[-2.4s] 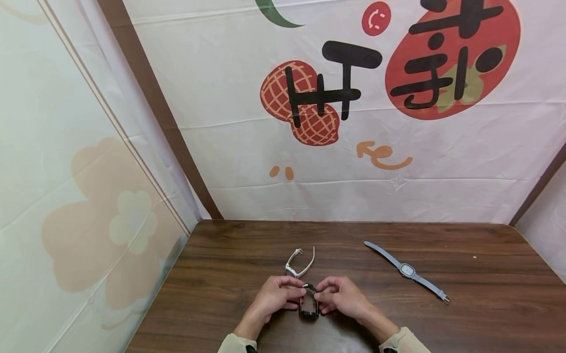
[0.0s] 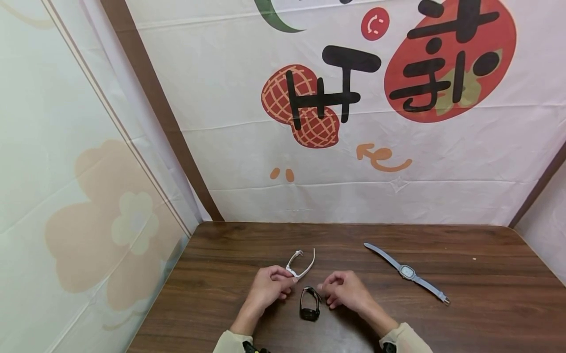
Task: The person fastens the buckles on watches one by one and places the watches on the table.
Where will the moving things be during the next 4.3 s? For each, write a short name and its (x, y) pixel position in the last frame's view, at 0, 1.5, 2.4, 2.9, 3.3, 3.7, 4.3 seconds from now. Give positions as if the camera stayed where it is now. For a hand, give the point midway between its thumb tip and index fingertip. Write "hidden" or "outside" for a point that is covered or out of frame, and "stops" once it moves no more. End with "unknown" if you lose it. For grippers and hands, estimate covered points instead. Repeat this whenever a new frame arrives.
left hand: (283, 278) (278, 256) (279, 260) (279, 258) (277, 255) stops
right hand: (308, 287) (304, 260) (293, 262) (288, 265) (292, 260) (299, 257) (309, 260)

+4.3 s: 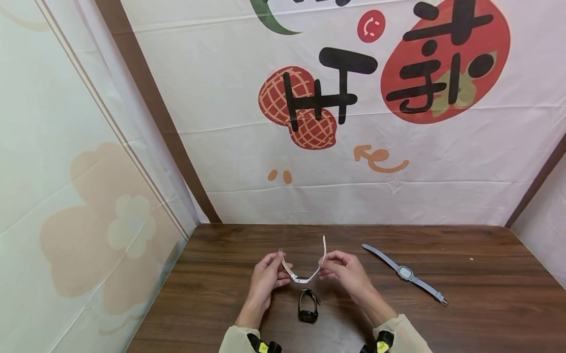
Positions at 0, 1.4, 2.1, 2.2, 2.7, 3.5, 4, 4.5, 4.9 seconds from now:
white wristwatch: (302, 276) (326, 278) (329, 280) (328, 280) (333, 281) (337, 282) stops
left hand: (274, 254) (296, 253) (303, 248) (303, 248) (311, 248) (317, 252) (319, 255) (321, 260) (322, 261)
right hand: (307, 262) (335, 261) (330, 256) (330, 255) (329, 254) (328, 256) stops

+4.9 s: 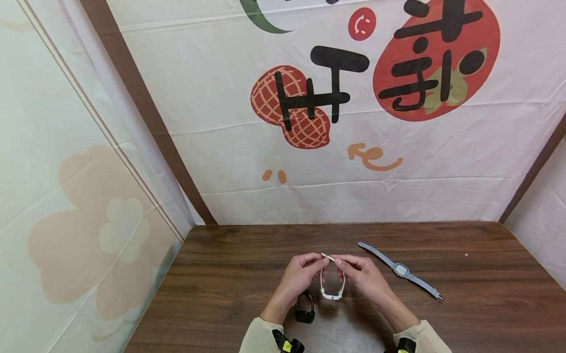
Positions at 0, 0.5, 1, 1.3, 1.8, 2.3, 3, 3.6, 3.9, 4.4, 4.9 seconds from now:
white wristwatch: (332, 284) (330, 288) (324, 308) (327, 302) (320, 282) (313, 277) (316, 284) (322, 284) (323, 284) (327, 285) (327, 288)
left hand: (318, 261) (321, 267) (323, 272) (316, 261) (298, 244) (290, 241) (294, 246) (304, 250) (306, 252) (313, 258) (321, 268)
right hand: (321, 259) (319, 260) (321, 263) (329, 261) (315, 289) (314, 293) (329, 269) (325, 262) stops

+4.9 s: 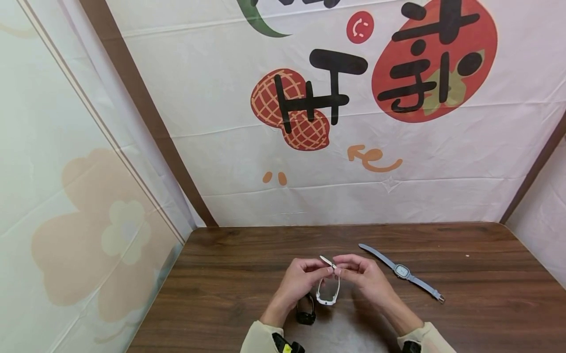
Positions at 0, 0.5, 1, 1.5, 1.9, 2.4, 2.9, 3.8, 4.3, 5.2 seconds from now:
left hand: (321, 269) (325, 274) (325, 279) (327, 283) (327, 284) (327, 280) (324, 274) (323, 274) stops

